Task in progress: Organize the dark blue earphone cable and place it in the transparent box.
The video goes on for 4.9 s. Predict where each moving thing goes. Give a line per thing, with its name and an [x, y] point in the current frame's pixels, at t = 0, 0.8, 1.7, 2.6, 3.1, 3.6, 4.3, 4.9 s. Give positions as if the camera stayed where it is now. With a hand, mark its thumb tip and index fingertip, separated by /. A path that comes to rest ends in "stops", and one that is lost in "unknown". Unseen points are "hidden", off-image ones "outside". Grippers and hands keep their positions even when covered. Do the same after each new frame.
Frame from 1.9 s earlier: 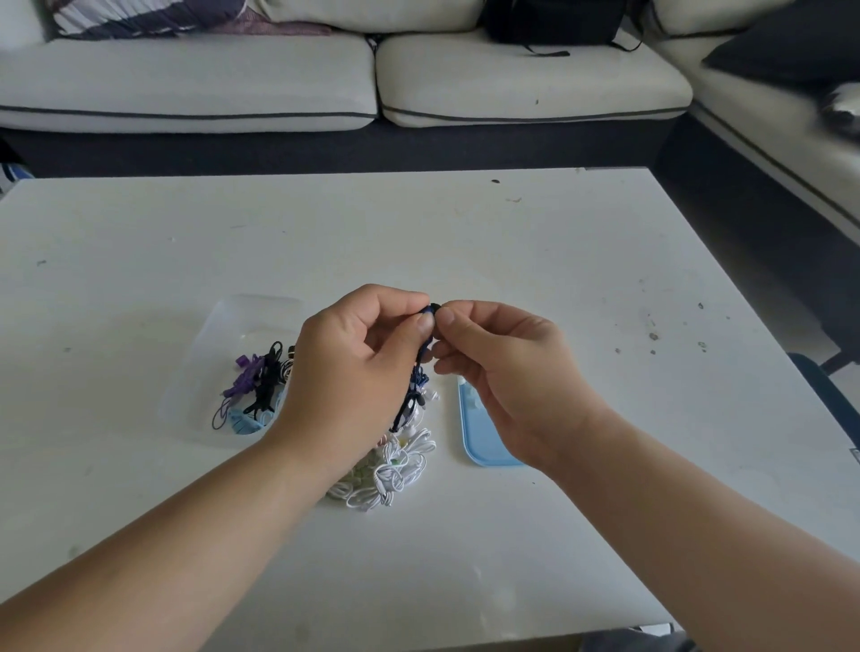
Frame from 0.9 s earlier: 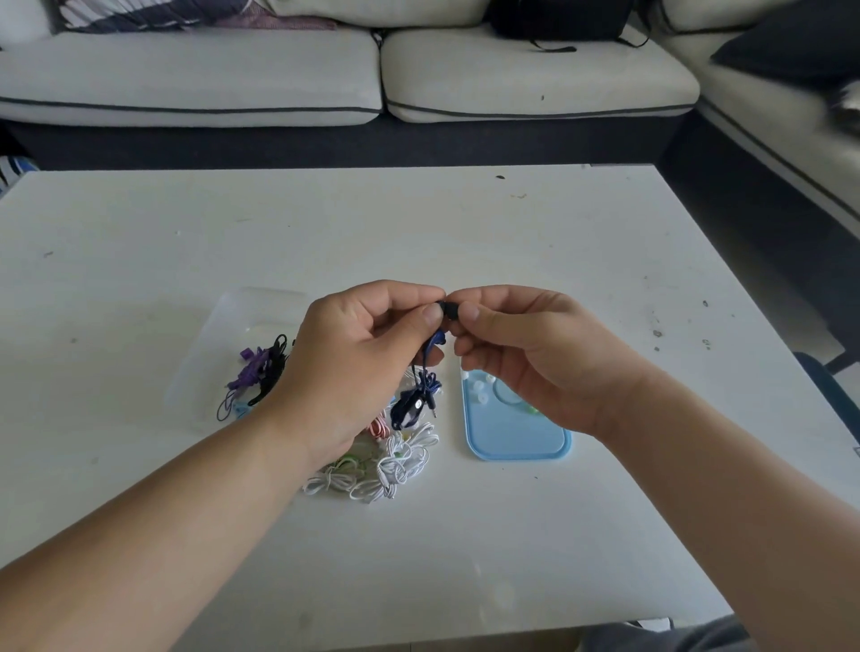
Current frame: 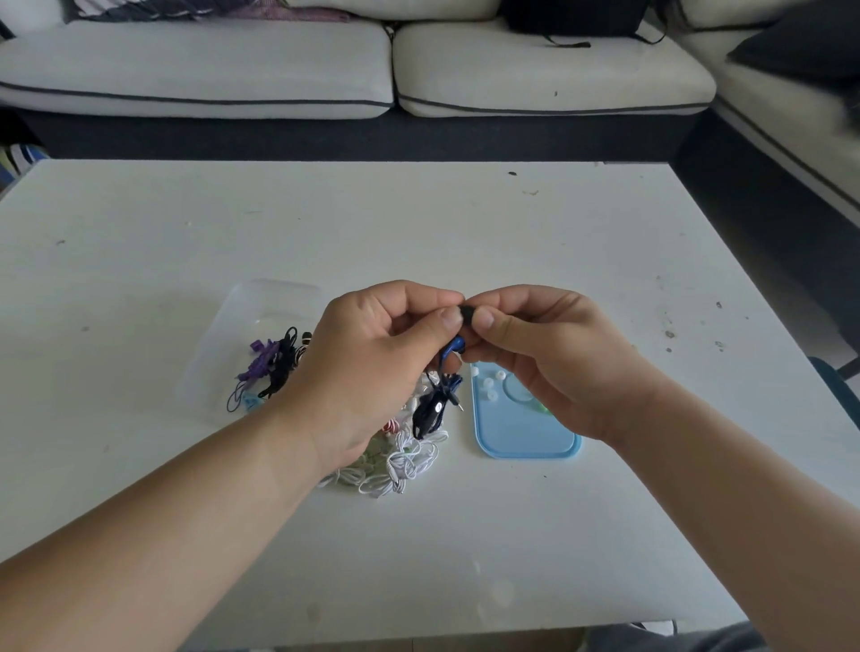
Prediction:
black ear tip: [466, 315] [462, 304] [461, 298] [457, 297] [446, 294] [451, 291] [453, 298] [459, 301]
left hand: [448, 320]/[461, 307] [440, 311]/[448, 294] [440, 306]/[453, 287] [437, 308]/[449, 294] [432, 310]/[437, 297] [434, 307]/[443, 280] [438, 313]/[453, 286] [440, 313]/[450, 296]
right hand: [480, 324]/[460, 320] [476, 315]/[476, 311] [470, 312]/[463, 316] [464, 314]/[461, 313] [458, 312]/[450, 316] [463, 308]/[464, 304] [466, 306]/[450, 313] [467, 314]/[460, 300]

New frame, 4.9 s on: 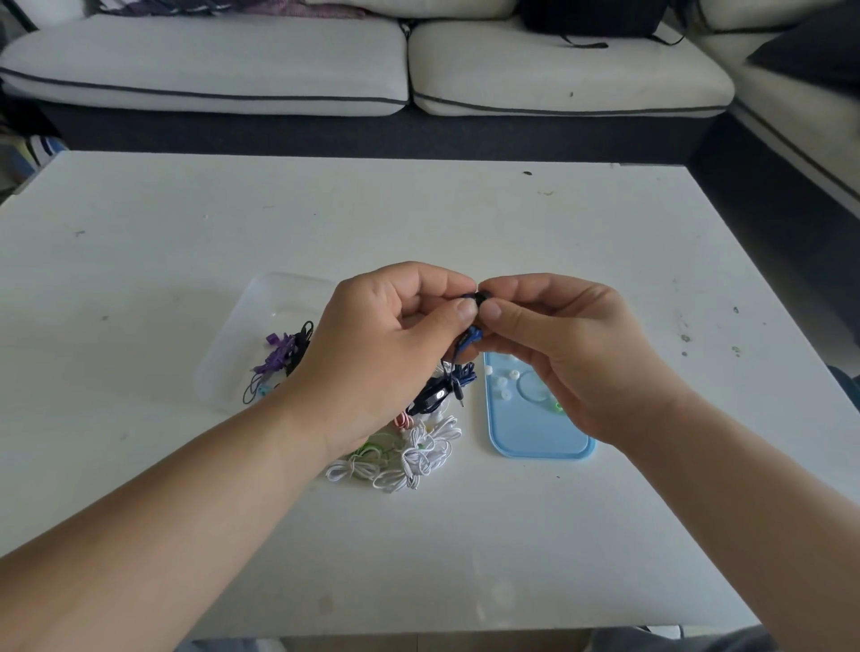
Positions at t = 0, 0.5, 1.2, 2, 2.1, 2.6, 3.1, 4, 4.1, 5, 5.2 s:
dark blue earphones: [449, 376] [449, 375] [448, 373] [453, 382] [453, 381] [446, 379] [445, 387] [440, 389] [443, 391] [434, 390] [435, 389]
black ear tip: [481, 298] [481, 298] [480, 292] [474, 301] [472, 302] [471, 298] [478, 312] [477, 319] [475, 318] [458, 310] [456, 311]
left hand: [462, 310]/[473, 293] [462, 307]/[473, 291] [461, 304]/[469, 290] [459, 313]/[466, 299] [455, 312]/[462, 298] [457, 314]/[462, 300] [454, 323]/[469, 301] [458, 331]/[469, 311] [459, 332]/[470, 313] [441, 322]/[453, 306] [444, 319]/[449, 300]
right hand: [490, 311]/[481, 298] [497, 307]/[479, 300] [488, 310]/[481, 308] [482, 315]/[480, 314] [478, 319]/[479, 316] [483, 314]/[481, 310] [492, 324]/[476, 313] [489, 332]/[479, 315] [488, 333]/[480, 313] [472, 344]/[460, 345] [470, 345]/[455, 340]

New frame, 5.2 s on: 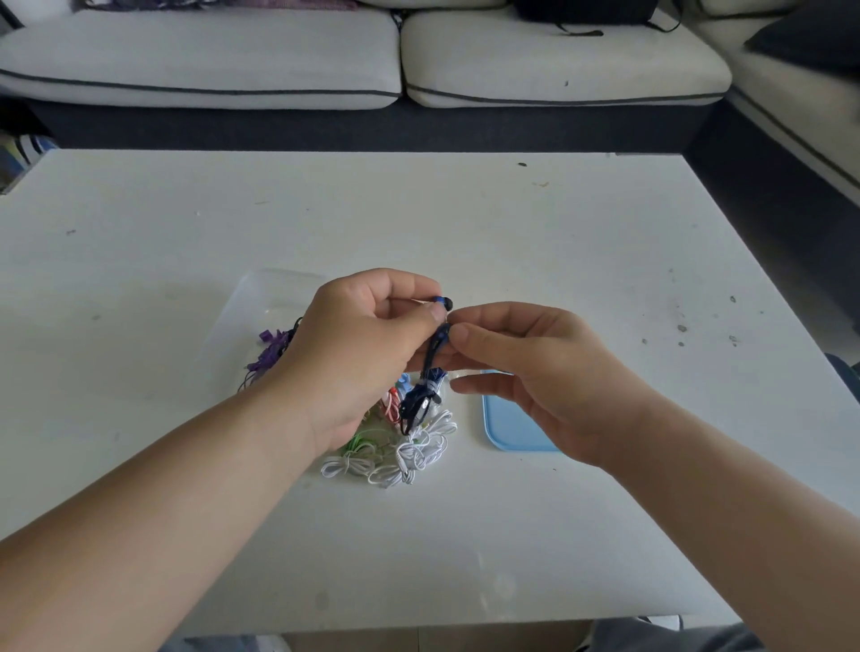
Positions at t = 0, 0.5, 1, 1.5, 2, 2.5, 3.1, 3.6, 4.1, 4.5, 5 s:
dark blue earphones: [427, 383] [433, 378] [459, 374] [452, 382] [444, 378] [443, 363] [419, 360] [408, 359] [413, 361] [421, 367] [419, 374]
black ear tip: [447, 304] [450, 285] [472, 290] [469, 301] [459, 295] [454, 275] [437, 262] [430, 267] [434, 270] [440, 274] [445, 281]
black ear tip: hidden hidden [540, 329] hidden hidden hidden [459, 293] [444, 297] [446, 302] [450, 307] [452, 309]
left hand: [435, 312]/[441, 293] [441, 300]/[445, 279] [464, 322]/[461, 287] [457, 333]/[458, 297] [449, 327]/[449, 293] [448, 312]/[443, 270] [427, 305]/[426, 254] [419, 302]/[419, 261] [417, 305]/[420, 264] [426, 310]/[427, 270] [430, 317]/[430, 279]
right hand: [462, 338]/[447, 334] [466, 319]/[462, 328] [562, 287]/[556, 293] [548, 327]/[544, 337] [551, 337]/[538, 332] [517, 297]/[519, 286] [476, 307]/[461, 292] [450, 307]/[441, 291] [460, 315]/[441, 303] [461, 318]/[441, 310] [460, 319]/[445, 323]

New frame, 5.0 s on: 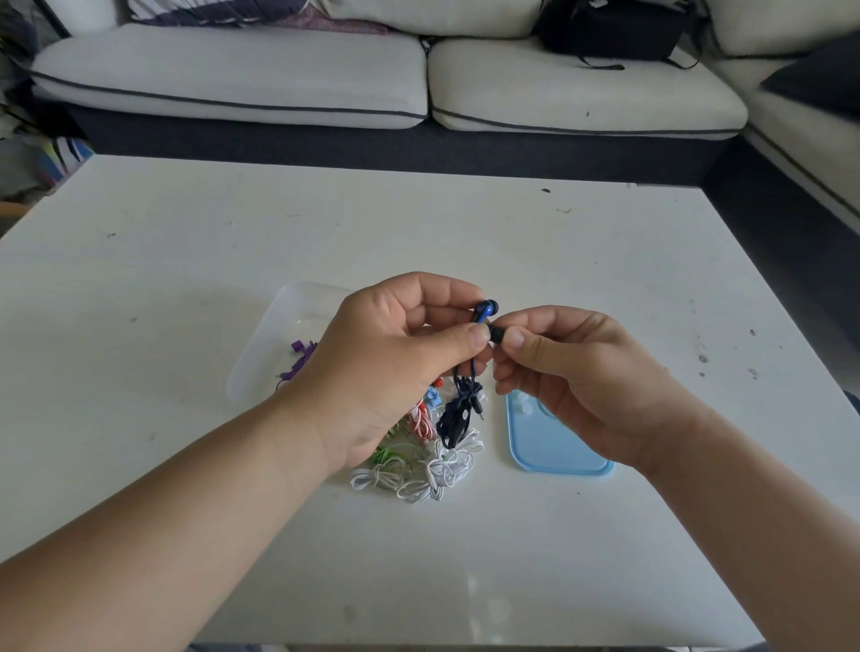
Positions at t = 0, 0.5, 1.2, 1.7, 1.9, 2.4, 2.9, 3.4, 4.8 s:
black ear tip: [492, 307] [479, 299] [483, 299] [487, 303] [486, 303] [479, 303] [474, 299] stops
black ear tip: [497, 333] [491, 326] stops
left hand: [476, 340]/[478, 304] [470, 329]/[470, 286] [469, 327]/[474, 289] [474, 334]/[473, 283] [475, 331]/[475, 290] [474, 331]/[470, 295] stops
right hand: [507, 344]/[491, 347] [511, 337]/[491, 326] [503, 336]/[497, 337] [499, 332]/[494, 335] [497, 329]/[497, 335] [493, 332]/[490, 335] [490, 332]/[484, 338] [494, 329]/[491, 331] [500, 332]/[500, 329]

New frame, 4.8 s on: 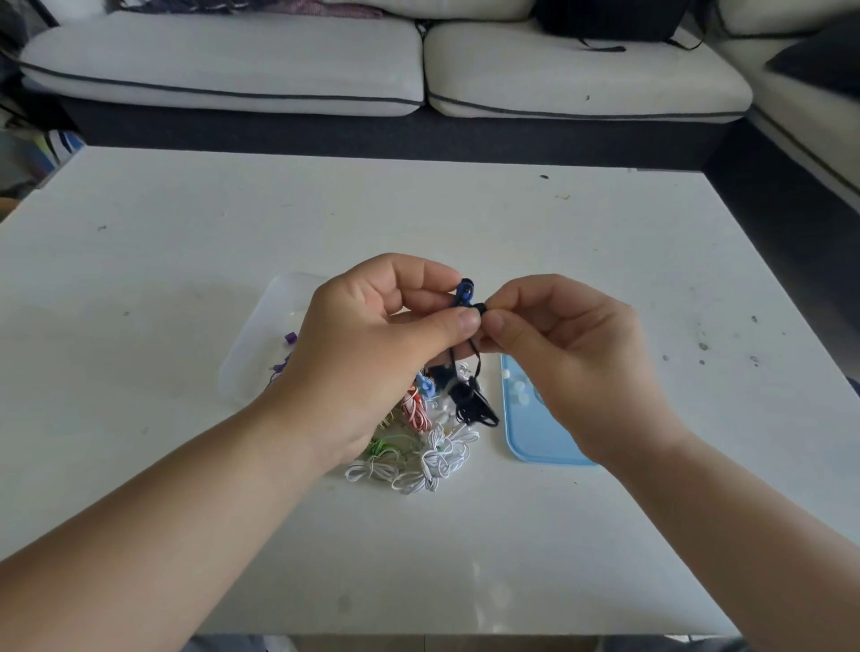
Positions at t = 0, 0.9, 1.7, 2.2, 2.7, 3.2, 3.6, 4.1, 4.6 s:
dark blue earphones: [464, 384] [465, 377] [458, 398] [467, 397] [474, 387] [460, 380] [376, 336] [253, 367] hidden
black ear tip: [468, 284] [484, 287] [490, 306] [499, 310] [490, 301] [491, 298] [404, 240] hidden hidden
black ear tip: [481, 308] [492, 312] [491, 329] [496, 329] [489, 315] [443, 282] [405, 254] hidden hidden
left hand: [469, 324]/[458, 288] [474, 325]/[469, 286] [475, 336]/[470, 302] [481, 339]/[478, 307] [471, 326]/[470, 298] [468, 325]/[471, 296] [387, 266]/[379, 239] [261, 318]/[287, 306] [364, 325]/[379, 319]
right hand: [493, 320]/[492, 318] [497, 327]/[496, 331] [500, 339]/[478, 340] [501, 340]/[489, 344] [514, 315]/[484, 328] [489, 319]/[485, 330] [440, 289]/[430, 313] [312, 350]/[308, 363] [432, 328]/[424, 345]

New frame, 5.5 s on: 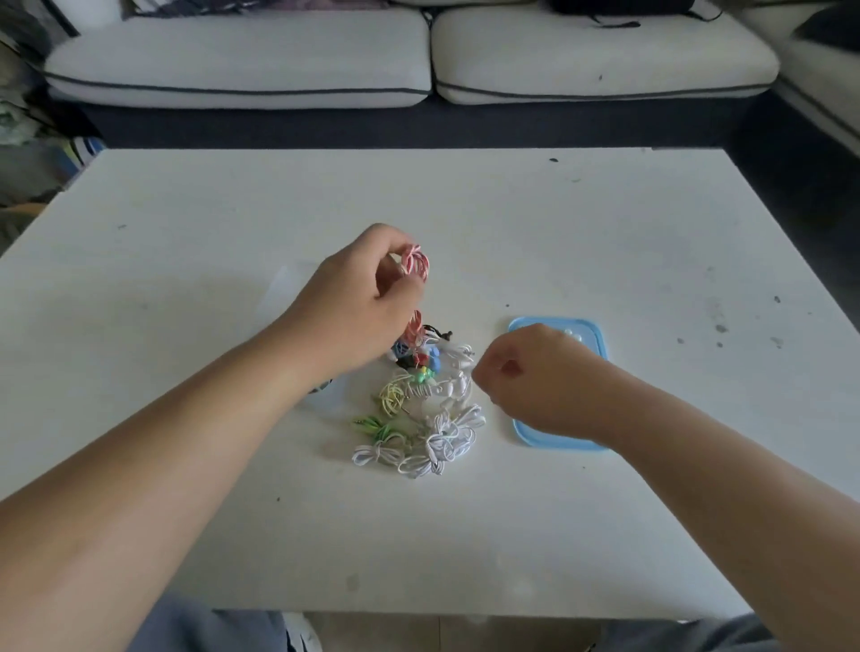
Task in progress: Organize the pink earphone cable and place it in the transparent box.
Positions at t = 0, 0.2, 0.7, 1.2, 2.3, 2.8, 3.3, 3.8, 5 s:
pink earphones: [413, 285] [393, 276] [386, 284] [399, 318] [395, 299] [428, 312] [483, 331] [502, 356] [475, 347]
left hand: [412, 273]/[418, 259] [380, 243]/[406, 243] [433, 263]/[437, 231] [439, 309]/[466, 272] [432, 284]/[439, 279] [476, 299]/[479, 292] [529, 315]/[531, 298] [539, 342]/[552, 341] [511, 336]/[523, 329]
right hand: [476, 368]/[479, 387] [442, 375]/[440, 312] [446, 339]/[418, 327] [469, 308]/[436, 309] [500, 314]/[495, 291] [483, 341]/[491, 292] [593, 299]/[597, 297] [615, 391]/[624, 393] [556, 365]/[570, 374]

